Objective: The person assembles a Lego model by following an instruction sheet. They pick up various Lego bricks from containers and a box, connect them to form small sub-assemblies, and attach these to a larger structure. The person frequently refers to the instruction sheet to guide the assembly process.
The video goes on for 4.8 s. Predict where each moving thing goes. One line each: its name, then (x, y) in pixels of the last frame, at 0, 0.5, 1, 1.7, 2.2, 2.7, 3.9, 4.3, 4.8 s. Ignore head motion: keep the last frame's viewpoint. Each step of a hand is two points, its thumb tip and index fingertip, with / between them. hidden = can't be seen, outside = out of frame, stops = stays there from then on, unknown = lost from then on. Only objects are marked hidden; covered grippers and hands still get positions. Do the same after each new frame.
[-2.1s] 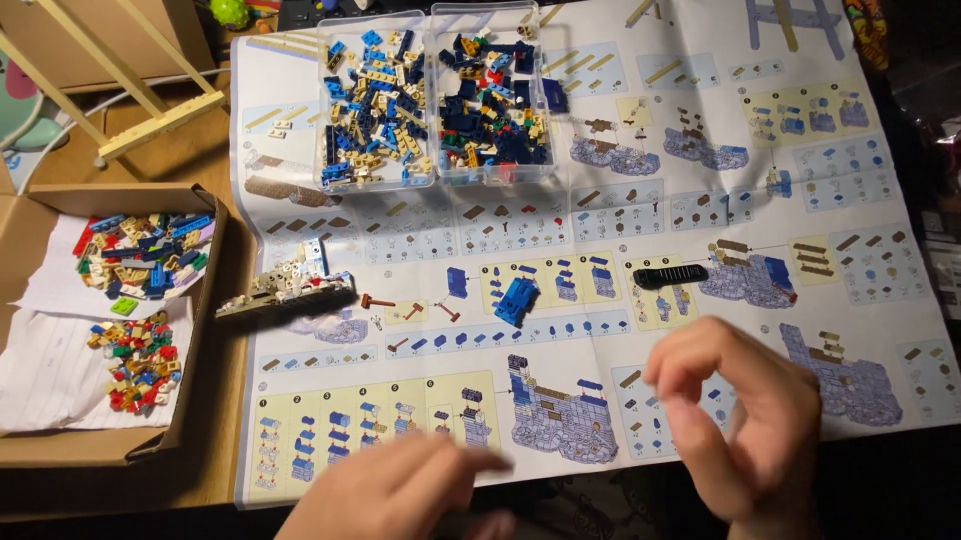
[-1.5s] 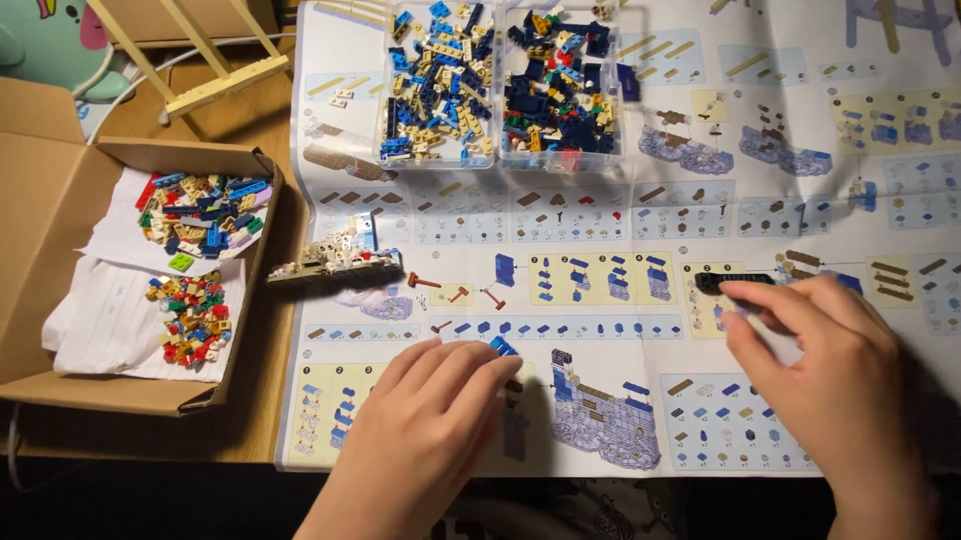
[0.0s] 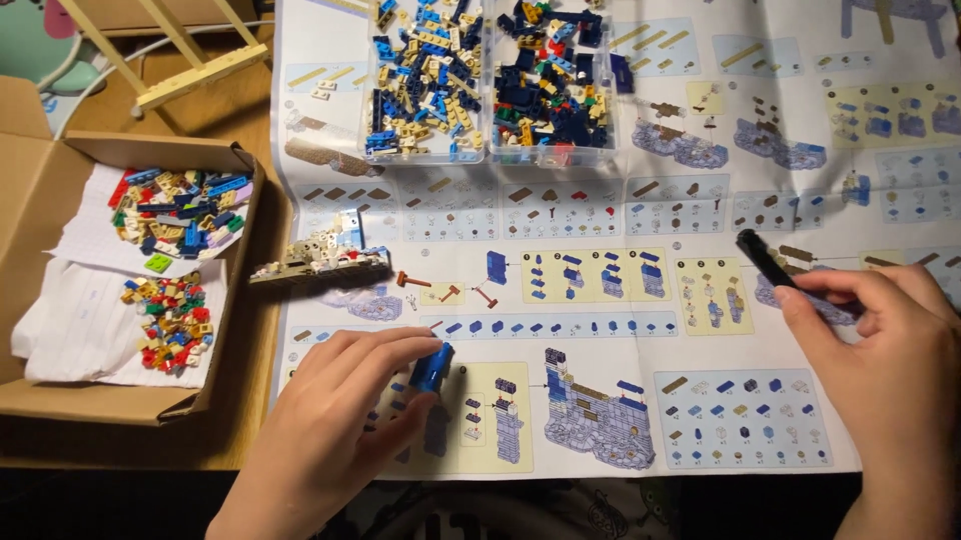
blue brick sub-assembly: (432, 368) (384, 398) (437, 394) (482, 325) (486, 321) (489, 325) (476, 326) (477, 326) (482, 332)
black brick separator tool: (766, 262) (781, 261) (761, 268) (541, 315) stops
left hand: (427, 400)/(431, 343) (410, 421)/(382, 353) (458, 427)/(429, 348) (485, 356)/(459, 294) (482, 354)/(469, 301) (486, 365)/(470, 310) (464, 364)/(473, 322) (463, 363)/(474, 324) (467, 352)/(473, 315)
right hand: (784, 297)/(800, 280) (785, 296)/(809, 278) (771, 295)/(789, 275) (556, 335)/(561, 321) unknown

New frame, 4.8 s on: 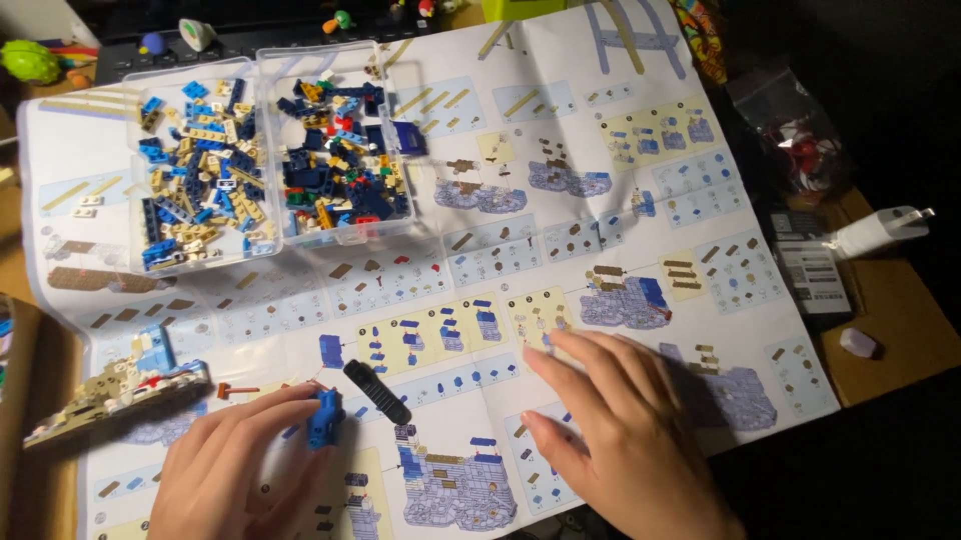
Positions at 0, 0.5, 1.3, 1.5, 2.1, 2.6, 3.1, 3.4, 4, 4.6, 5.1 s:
blue brick sub-assembly: (324, 418) (319, 421) (313, 447) (317, 443) (311, 443) (319, 440) (331, 450) (346, 459) (487, 441) (474, 419) (476, 422)
black brick separator tool: (377, 391) (377, 391) (374, 169) (317, 101) (334, 125) (344, 137) stops
left hand: (320, 440)/(315, 401) (321, 458)/(301, 397) (318, 474)/(302, 425) (320, 471)/(305, 421) (316, 473)/(303, 422) (320, 471)/(307, 419) (333, 486)/(310, 429) (356, 501)/(336, 436) (492, 469)/(484, 415) (482, 452)/(477, 411) (482, 455)/(474, 405)
right hand: (530, 412)/(531, 352) (398, 437)/(398, 384) (418, 196)/(418, 167) (357, 120)/(363, 107) (361, 138)/(367, 123) (386, 125)/(383, 100) (488, 433)/(472, 401) (496, 466)/(487, 437) (593, 403)/(595, 351) (616, 392)/(601, 344) (681, 380)/(672, 334)

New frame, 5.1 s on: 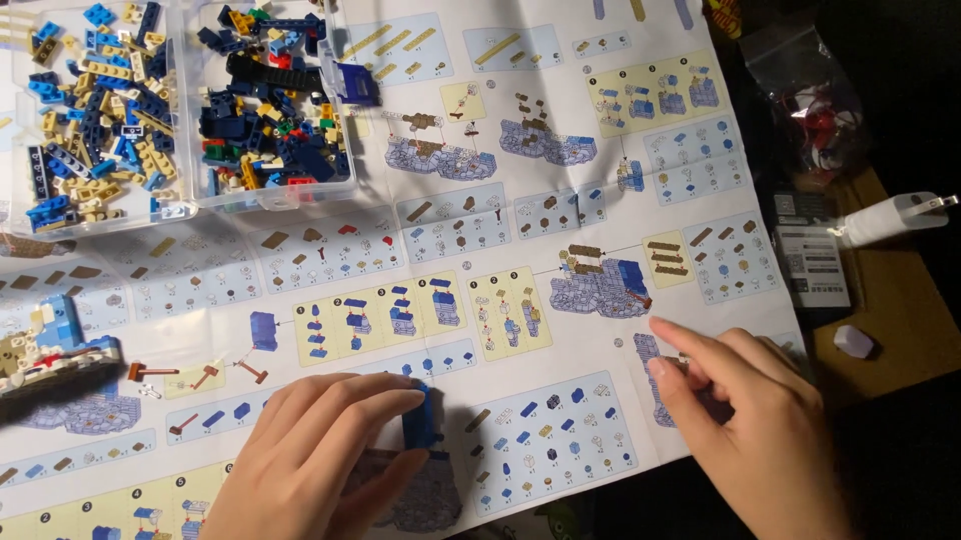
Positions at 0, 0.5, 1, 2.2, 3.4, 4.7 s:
blue brick sub-assembly: (420, 415) (435, 476) (467, 449) (463, 402) (461, 506) (482, 445)
beige, white and blue partly built Lego model: (48, 360) (48, 360) (48, 360) (53, 355) (448, 314) (446, 320)
left hand: (425, 451)/(418, 397) (439, 513)/(404, 483) outside/(206, 526) outside/(14, 386) (459, 371)/(454, 371) (449, 370)/(460, 362)
right hand: (656, 373)/(651, 322) (435, 505)/(430, 445) (448, 475)/(447, 448) (459, 425)/(471, 406) (464, 531)/(461, 502) (491, 459)/(498, 443)

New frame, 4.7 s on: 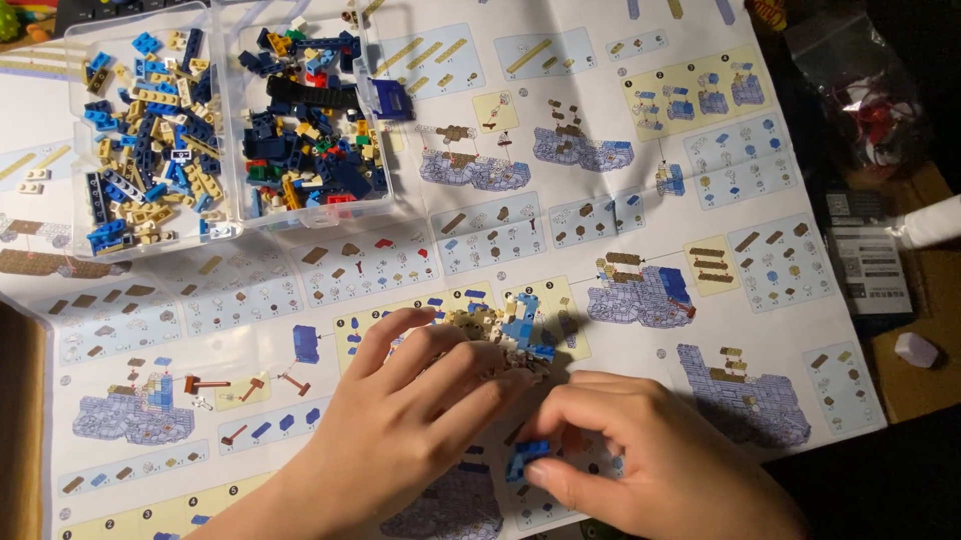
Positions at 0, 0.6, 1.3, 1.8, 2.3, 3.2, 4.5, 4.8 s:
blue brick sub-assembly: (527, 459) (564, 342) (564, 344) (559, 345) (597, 332) (544, 407) (544, 458) (586, 418)
beige, white and blue partly built Lego model: (488, 333) (498, 340) (497, 345) (494, 346) (501, 339) (517, 328) stops
left hand: (497, 386)/(506, 378) (524, 387)/(501, 393) (529, 391)/(500, 402) (523, 390)/(506, 399) (513, 388)/(517, 383) (535, 425)/(490, 418) (545, 484)/(556, 429) (521, 402)/(510, 284)
right hand: (537, 473)/(543, 457) (571, 337)/(569, 332) (570, 335)/(568, 339) (568, 344)/(569, 353) (593, 346)/(601, 367) (538, 427)/(539, 442) (528, 482)/(531, 474) (573, 423)/(568, 440)

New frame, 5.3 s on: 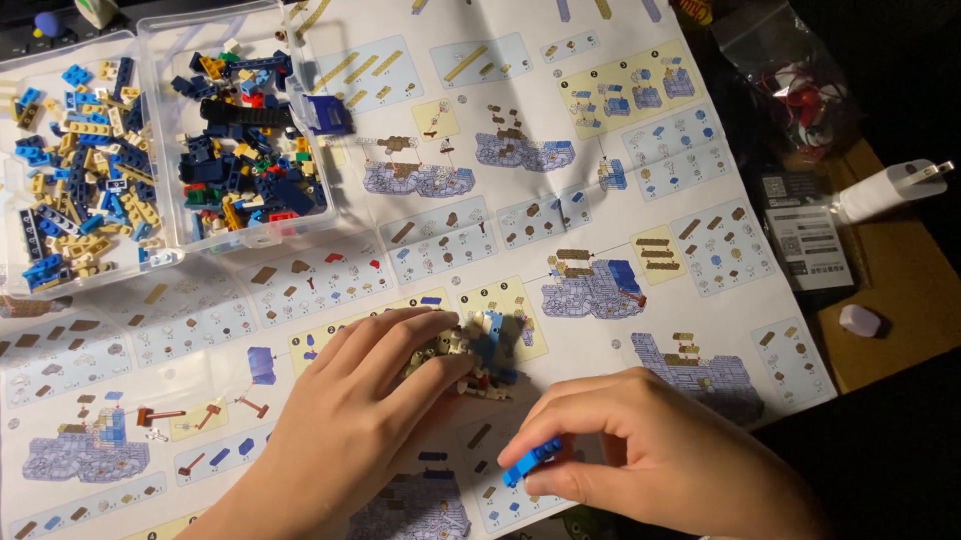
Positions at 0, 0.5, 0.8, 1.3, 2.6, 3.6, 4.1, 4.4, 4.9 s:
blue brick sub-assembly: (532, 461) (535, 433) (545, 360) (528, 343) (420, 360) stops
beige, white and blue partly built Lego model: (468, 354) (470, 343) (446, 356) (349, 510) outside outside stops
brown T-shaped Lego bar: (159, 415) (159, 415) (159, 415) (159, 415) (159, 415) (161, 420) (184, 466) (155, 439) (180, 463)
tiny white Lego piece: hidden hidden hidden hidden hidden hidden hidden (310, 437) (282, 472)
left hand: (458, 388)/(464, 357) (458, 381)/(460, 352) (456, 390)/(449, 356) (401, 498)/(396, 481) (61, 457)/(33, 417) (131, 446)/(126, 448) (147, 512)/(166, 481) (105, 498)/(144, 479) (113, 490)/(162, 483)
right hand: (524, 480)/(502, 470) (529, 456)/(507, 445) (539, 398)/(543, 344) (542, 353)/(523, 302) (190, 489)/(186, 463) (369, 432)/(387, 415) (319, 426)/(350, 470) (307, 448)/(323, 446) (290, 477)/(297, 477)

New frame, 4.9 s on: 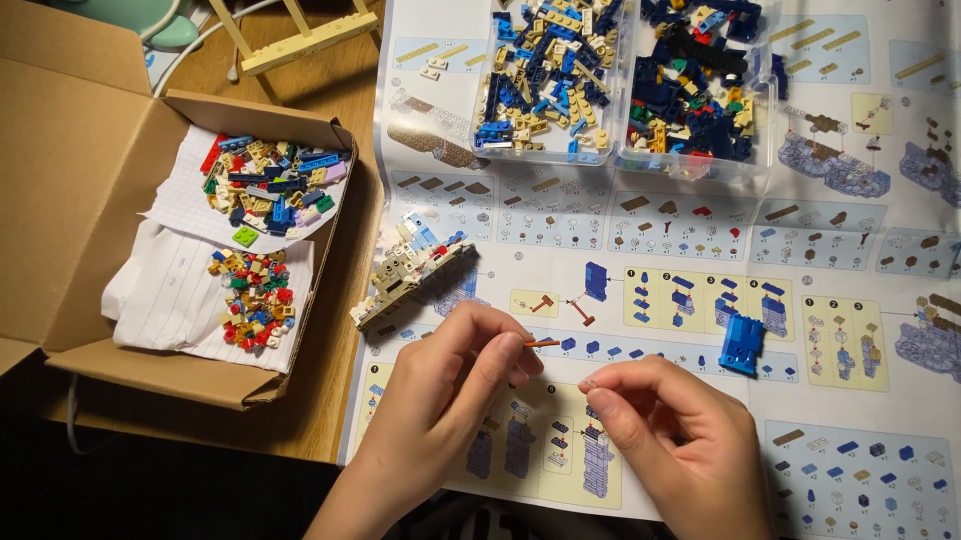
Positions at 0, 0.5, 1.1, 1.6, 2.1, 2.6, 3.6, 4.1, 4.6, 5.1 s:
brown T-shaped Lego bar: (541, 343) (570, 372) (569, 381) (574, 386) (561, 370) (561, 378) (570, 380) (582, 389) (578, 390) hidden
left hand: (510, 342)/(524, 353) (541, 372)/(555, 376) (544, 386)/(544, 388) (562, 404)/(552, 394) (551, 390)/(542, 385) (544, 395)/(538, 396) (565, 396)/(549, 392) (570, 401)/(565, 393) (567, 409)/(583, 386) (568, 410)/(579, 389)
right hand: (599, 396)/(589, 398) (600, 389)/(584, 385) (599, 387)/(582, 389) (595, 389)/(583, 388) (586, 393)/(571, 394) (582, 391)/(572, 389) (581, 394)/(571, 378) (594, 393)/(584, 384) (591, 398)/(589, 391) (592, 395)/(589, 391)

